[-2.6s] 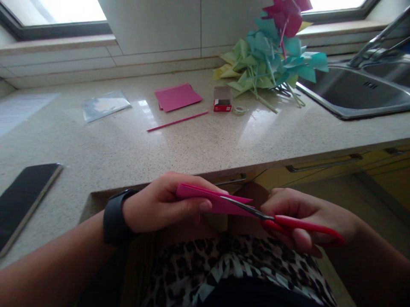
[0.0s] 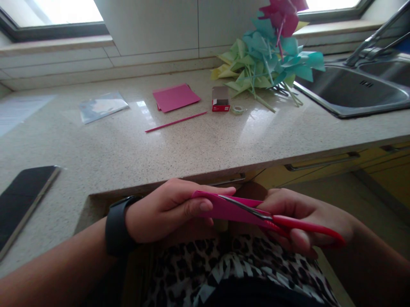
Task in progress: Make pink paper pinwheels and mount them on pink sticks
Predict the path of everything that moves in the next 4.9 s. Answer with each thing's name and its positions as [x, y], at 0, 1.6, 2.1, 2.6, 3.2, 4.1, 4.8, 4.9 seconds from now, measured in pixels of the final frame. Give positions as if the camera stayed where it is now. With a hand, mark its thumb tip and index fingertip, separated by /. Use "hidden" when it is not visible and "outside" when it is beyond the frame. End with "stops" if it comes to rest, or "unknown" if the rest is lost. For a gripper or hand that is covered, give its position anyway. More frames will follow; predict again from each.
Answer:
red-handled scissors: [275, 222] [275, 229] [301, 228] [327, 226] [324, 226] [321, 225] [306, 226] [305, 226]
folded pink paper: [224, 206] [222, 208] [222, 203] [219, 202] [218, 200] [218, 200] [220, 206] [219, 207]
left hand: [214, 206]/[235, 190] [220, 224]/[245, 195] [218, 215]/[245, 192] [214, 215]/[240, 194] [212, 210]/[239, 189] [213, 208]/[239, 188] [214, 215]/[245, 203] [213, 214]/[245, 205]
right hand: [297, 249]/[280, 247] [310, 267]/[288, 251] unknown

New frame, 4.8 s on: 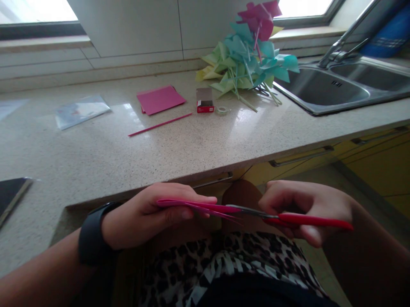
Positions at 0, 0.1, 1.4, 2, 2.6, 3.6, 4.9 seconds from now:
red-handled scissors: [281, 218] [280, 218] [278, 223] [273, 222] [267, 224] hidden [256, 228]
folded pink paper: [199, 206] [198, 207] [198, 212] [201, 212] [204, 216] [205, 218] [208, 223]
left hand: [194, 216]/[222, 201] [193, 215]/[222, 204] [197, 221]/[224, 210] [197, 220]/[225, 207] [201, 222]/[228, 209] [204, 230]/[228, 218] [206, 234]/[229, 223]
right hand: [318, 251]/[293, 233] [311, 249]/[292, 235] [311, 263]/[292, 238] [303, 256]/[289, 236] [299, 261]/[283, 238] unknown

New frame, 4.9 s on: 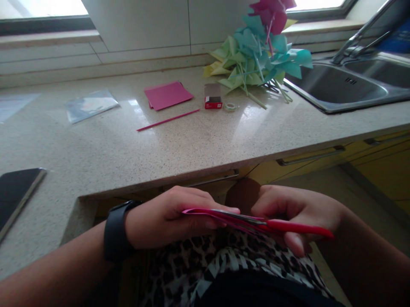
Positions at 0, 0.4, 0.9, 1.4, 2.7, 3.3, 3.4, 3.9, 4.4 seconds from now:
red-handled scissors: [268, 225] [268, 226] [268, 225] [297, 202] [272, 154] [274, 153] [272, 152] [267, 150] [267, 154]
folded pink paper: [220, 217] [220, 218] [220, 217] [220, 204] [209, 187] [211, 178] [208, 175] [206, 176] [198, 178]
left hand: [218, 228]/[241, 219] [218, 229]/[243, 216] [218, 230]/[244, 211] [217, 214]/[245, 199] [204, 175]/[208, 166] [198, 167]/[197, 163] [196, 165]/[195, 161] [199, 174]/[202, 168] [192, 170]/[192, 166]
right hand: [298, 264]/[286, 242] [300, 262]/[285, 242] [294, 267]/[286, 241] [327, 241]/[289, 223] [231, 170]/[235, 165] [233, 158]/[235, 157] [234, 156]/[237, 155] [233, 155]/[238, 158] [232, 164]/[239, 165]

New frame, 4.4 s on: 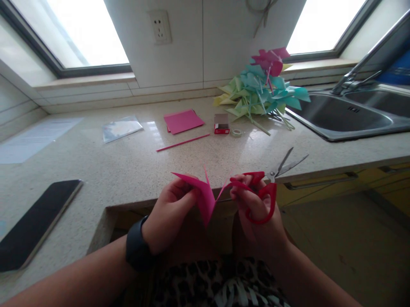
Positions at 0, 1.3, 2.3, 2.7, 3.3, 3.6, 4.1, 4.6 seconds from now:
red-handled scissors: [267, 181] [263, 195] [267, 198] [267, 197] [263, 196] [263, 195] [260, 197] [262, 194]
folded pink paper: [208, 198] [221, 211] [224, 212] [224, 212] [221, 212] [221, 212] [220, 210] [220, 206]
left hand: [203, 190]/[203, 187] [219, 216]/[225, 213] [215, 221]/[223, 213] [217, 221]/[224, 213] [221, 227]/[222, 220] [218, 226]/[220, 221] [217, 222]/[222, 221] [217, 220]/[218, 205]
right hand: [237, 187]/[244, 189] [227, 208]/[238, 210] [228, 217]/[236, 209] [227, 214]/[236, 210] [223, 216]/[233, 207] [223, 215]/[235, 209] [222, 214]/[235, 208] [223, 210]/[234, 207]

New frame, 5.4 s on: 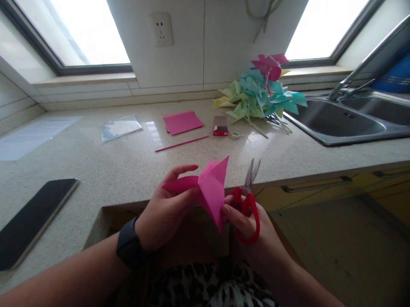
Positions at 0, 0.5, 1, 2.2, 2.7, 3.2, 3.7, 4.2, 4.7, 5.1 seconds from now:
red-handled scissors: [245, 194] [251, 193] [258, 185] [264, 224] [275, 244] [270, 245] stops
folded pink paper: [210, 187] [216, 200] [214, 202] [195, 205] [202, 217] [209, 222] stops
left hand: [201, 188]/[196, 169] [200, 207]/[213, 183] [206, 209]/[202, 210] [197, 184]/[206, 196] [206, 215]/[215, 217] [205, 222]/[218, 222] [206, 223]/[220, 223] stops
right hand: [223, 207]/[223, 206] [232, 212]/[233, 211] [246, 197]/[233, 198] [277, 240]/[264, 267] [301, 264]/[285, 281] [288, 261]/[279, 281] [288, 262]/[283, 276] [290, 266]/[287, 277] [287, 272]/[288, 279] [282, 272]/[288, 278]

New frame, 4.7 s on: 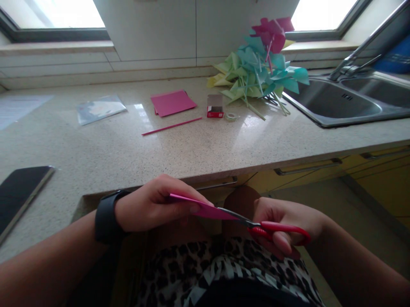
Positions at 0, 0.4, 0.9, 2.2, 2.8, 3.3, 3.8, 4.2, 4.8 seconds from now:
red-handled scissors: [261, 226] [261, 226] [260, 232] [256, 234] [253, 234] [251, 234] [251, 234] [249, 233] [265, 172]
folded pink paper: [202, 207] [203, 207] [208, 216] [210, 221] [211, 222] [213, 225] [213, 225] [214, 225] [213, 199]
left hand: [200, 208]/[212, 209] [199, 210]/[211, 210] [205, 219]/[219, 221] [210, 227]/[223, 231] [211, 229]/[222, 237] [211, 231]/[224, 242] [212, 231]/[227, 240] [213, 232]/[226, 239] [212, 214]/[228, 196]
right hand: [279, 252]/[278, 255] [275, 252]/[278, 255] [281, 255]/[273, 263] [281, 266]/[272, 263] [267, 269]/[272, 264] [267, 269]/[270, 266] [263, 266]/[268, 266] [256, 272]/[268, 265] [255, 188]/[266, 189]

